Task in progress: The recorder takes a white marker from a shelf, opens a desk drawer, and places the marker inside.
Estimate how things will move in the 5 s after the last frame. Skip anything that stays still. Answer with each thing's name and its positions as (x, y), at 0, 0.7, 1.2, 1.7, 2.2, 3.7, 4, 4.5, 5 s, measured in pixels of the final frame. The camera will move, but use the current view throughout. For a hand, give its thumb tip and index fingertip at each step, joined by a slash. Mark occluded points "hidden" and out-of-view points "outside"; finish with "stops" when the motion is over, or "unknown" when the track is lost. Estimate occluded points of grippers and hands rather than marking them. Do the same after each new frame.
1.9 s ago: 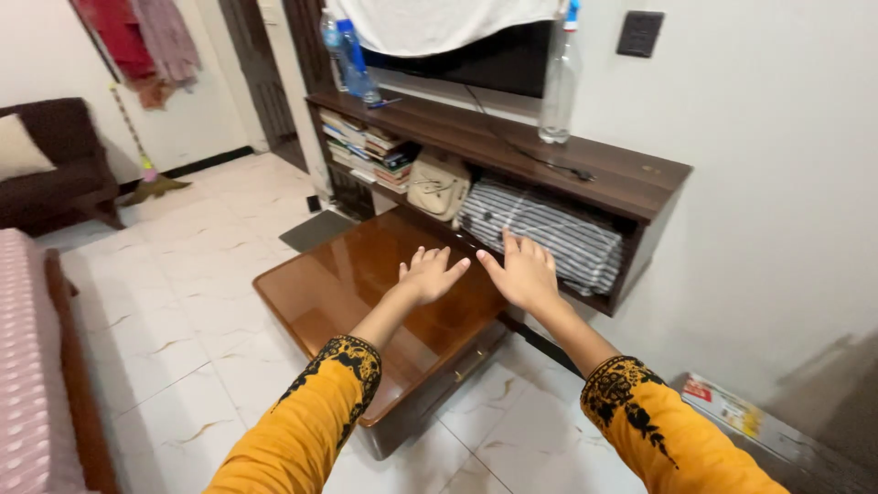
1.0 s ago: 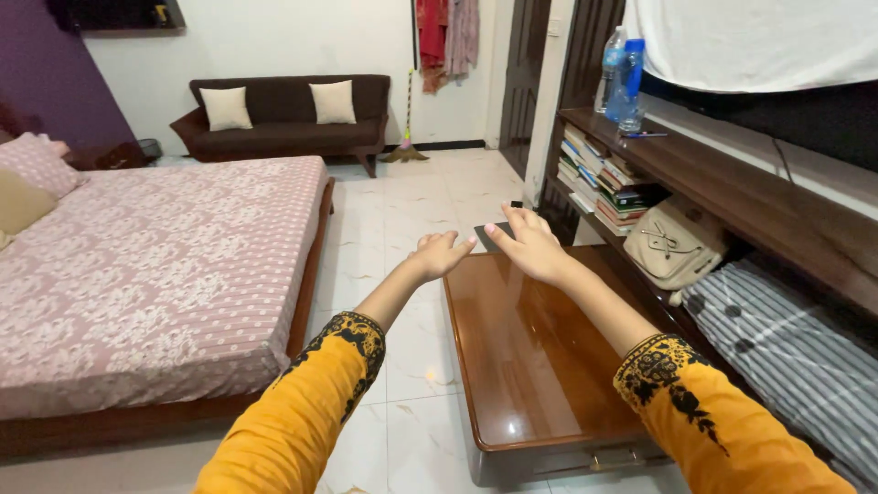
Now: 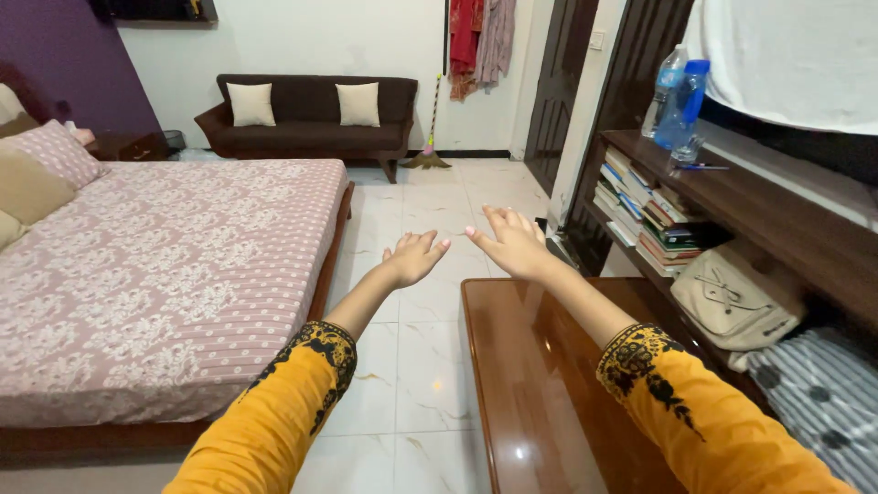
left hand: (447, 245)/(432, 233) (392, 213)/(385, 210) (423, 179)/(415, 181) (445, 169)/(435, 169) (431, 150)/(426, 150) (557, 132)/(557, 133) (584, 134)/(589, 137) (630, 148)/(639, 148) (659, 171)/(670, 168)
right hand: (467, 234)/(485, 206) (420, 192)/(442, 181) (448, 158)/(463, 152) (461, 151)/(474, 148) (447, 139)/(459, 139) (581, 134)/(596, 141) (610, 143)/(628, 149) (651, 165)/(679, 172) (684, 198)/(715, 205)

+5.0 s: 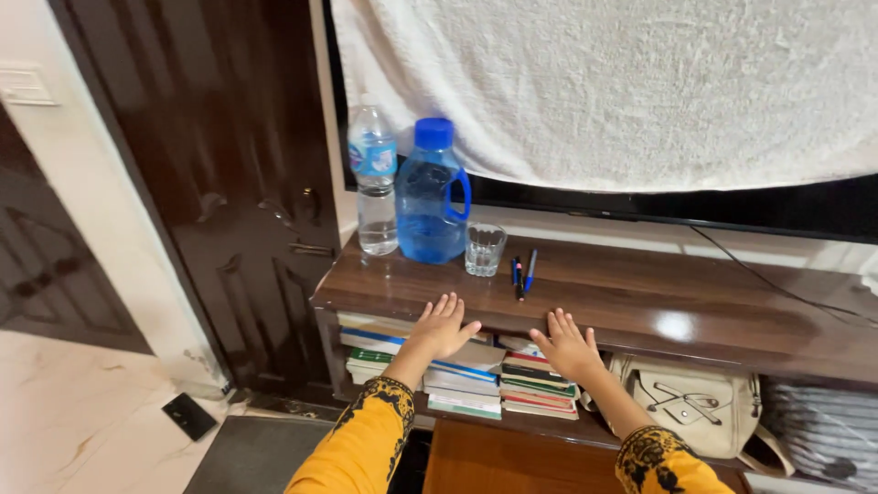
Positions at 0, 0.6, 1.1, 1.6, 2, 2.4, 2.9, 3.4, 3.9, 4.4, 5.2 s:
white marker with blue cap: (530, 270) (530, 270) (532, 279) (535, 278) (543, 280) (548, 278) (548, 280) (548, 310) (647, 386) outside outside
right hand: (534, 334)/(554, 314) (529, 310)/(542, 282) (524, 307)/(538, 288) (540, 298)/(551, 299) (559, 296)/(567, 295) (567, 292)/(576, 296) (560, 299)/(570, 309) (564, 329)/(576, 340) (687, 414)/(698, 423) outside outside

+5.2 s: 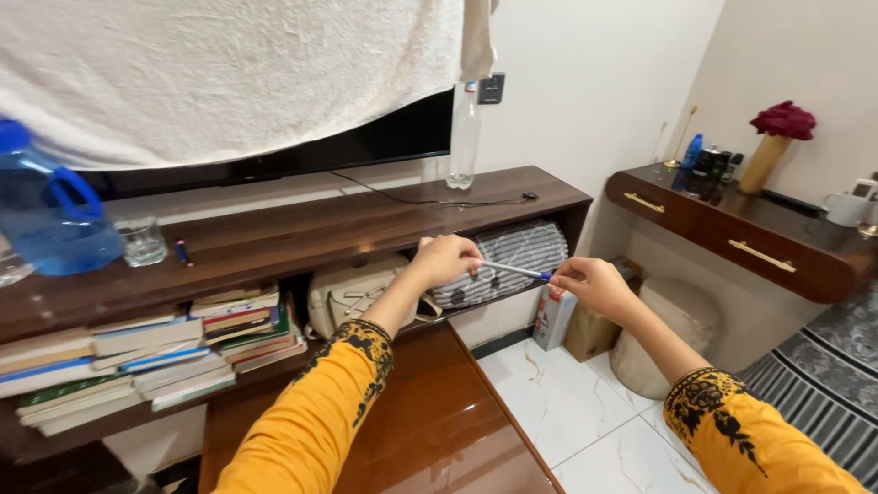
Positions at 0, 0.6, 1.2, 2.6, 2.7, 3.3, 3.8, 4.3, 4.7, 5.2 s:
white marker with blue cap: (514, 269) (551, 252) (679, 252) (731, 204) (734, 198) (765, 196) (781, 220) (796, 234) (789, 248) (784, 266)
left hand: (479, 263)/(478, 265) (499, 239)/(493, 244) (612, 246)/(605, 226) (690, 209)/(683, 195) (691, 206)/(683, 192) (728, 210)/(716, 196) (753, 230)/(740, 215) (768, 240)/(761, 220) (777, 245)/(773, 225) (792, 258)/(781, 239)
right hand: (553, 281)/(557, 281) (591, 264)/(595, 262) (723, 266)/(725, 267) (771, 214)/(772, 216) (775, 205)/(776, 207) (803, 207)/(802, 209) (815, 230)/(813, 235) (826, 245)/(828, 254) (817, 259)/(821, 269) (809, 268)/(808, 279)

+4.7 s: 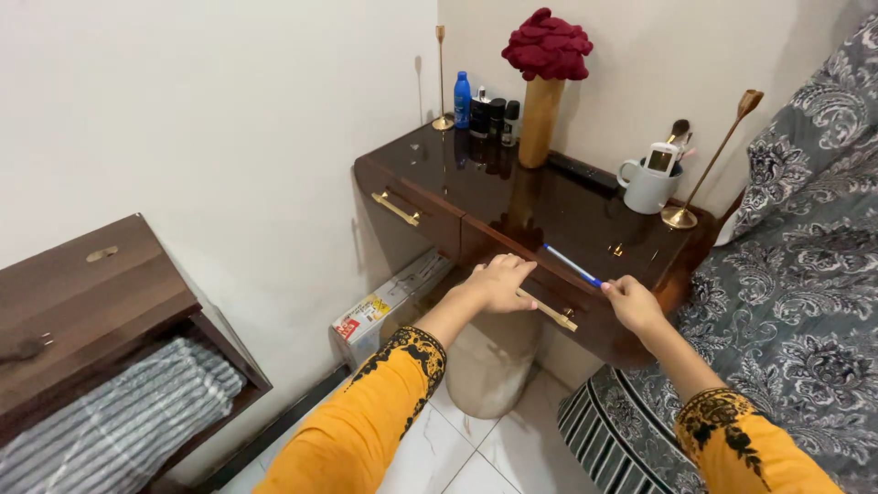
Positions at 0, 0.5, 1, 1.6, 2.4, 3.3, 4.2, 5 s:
white marker with blue cap: (573, 266) (572, 290) (579, 292) (573, 306) (542, 321) hidden hidden hidden
brown wooden drawer with gold handle: (538, 294) (543, 296) (545, 300) (529, 321) (502, 342) (509, 339) (526, 319) (541, 302)
left hand: (533, 309)/(532, 262) (565, 310)/(555, 267) (564, 318)/(563, 276) (549, 343)/(543, 292) (495, 351)/(516, 312) (496, 384)/(523, 316) (524, 358)/(541, 289) (543, 336)/(559, 269)
right hand: (605, 285)/(613, 294) (600, 293)/(601, 306) (607, 290)/(608, 302) (604, 287)/(609, 281) (582, 322)/(585, 333) (550, 331)/(576, 302) (567, 303)/(594, 271) (584, 280)/(603, 249)

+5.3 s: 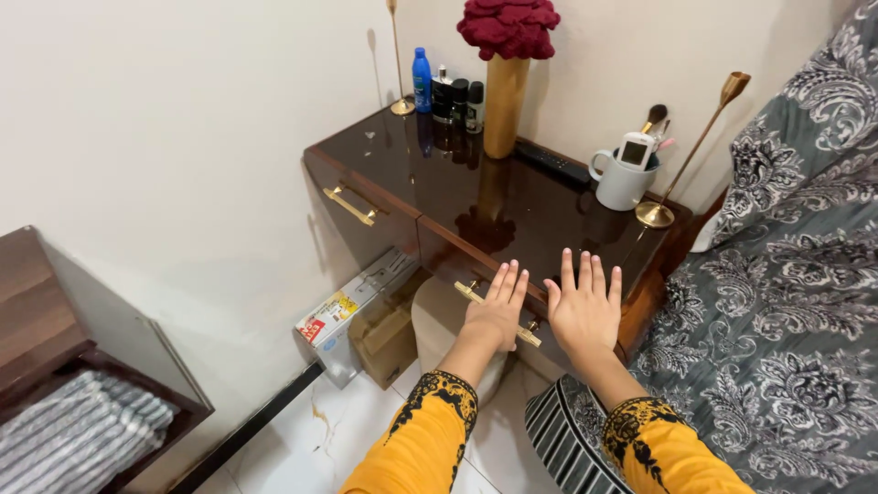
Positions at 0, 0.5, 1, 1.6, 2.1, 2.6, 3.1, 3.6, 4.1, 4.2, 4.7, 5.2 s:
brown wooden drawer with gold handle: (506, 299) (489, 304) (489, 304) (489, 304) (496, 300) (503, 309) (503, 309) (503, 309) (503, 309) (503, 309) (503, 309) hidden
left hand: (511, 349)/(523, 269) (517, 337)/(514, 273) (408, 337)/(394, 281) (436, 364)/(427, 295) (501, 338)/(498, 272) (486, 336)/(479, 270) (421, 358)/(414, 286) (285, 391)/(264, 316) (66, 486)/(15, 408) outside outside outside
right hand: (547, 282)/(567, 250) (550, 288)/(567, 265) (419, 289)/(435, 267) (502, 322)/(491, 277) (516, 307)/(522, 245) (524, 299)/(508, 233) (467, 306)/(467, 266) (343, 333)/(331, 287) (115, 438)/(71, 389) (74, 461)/(22, 413) outside outside

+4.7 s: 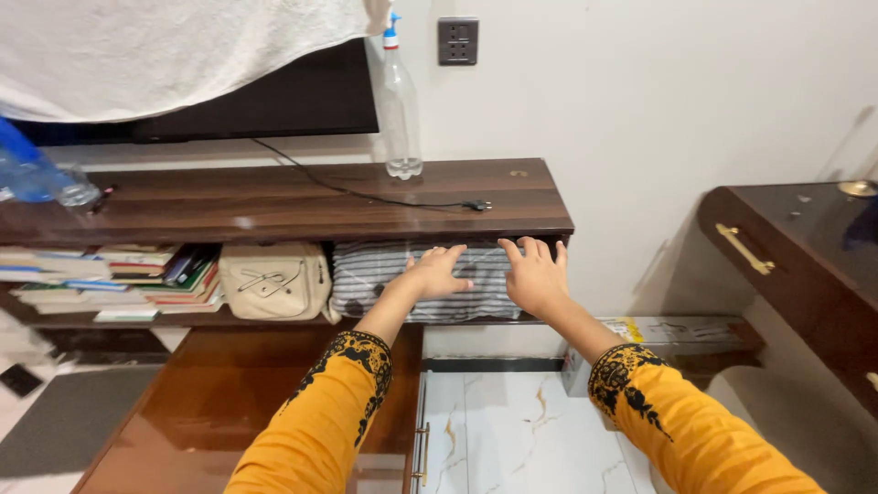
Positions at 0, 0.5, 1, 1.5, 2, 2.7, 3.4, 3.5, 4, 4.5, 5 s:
left hand: (472, 289)/(463, 247) (422, 289)/(407, 251) (332, 362)/(300, 315) outside/(97, 456) outside outside outside outside outside outside outside
right hand: (510, 274)/(503, 239) (477, 261)/(463, 227) (397, 292)/(380, 270) (251, 392)/(231, 374) outside outside outside outside outside outside outside

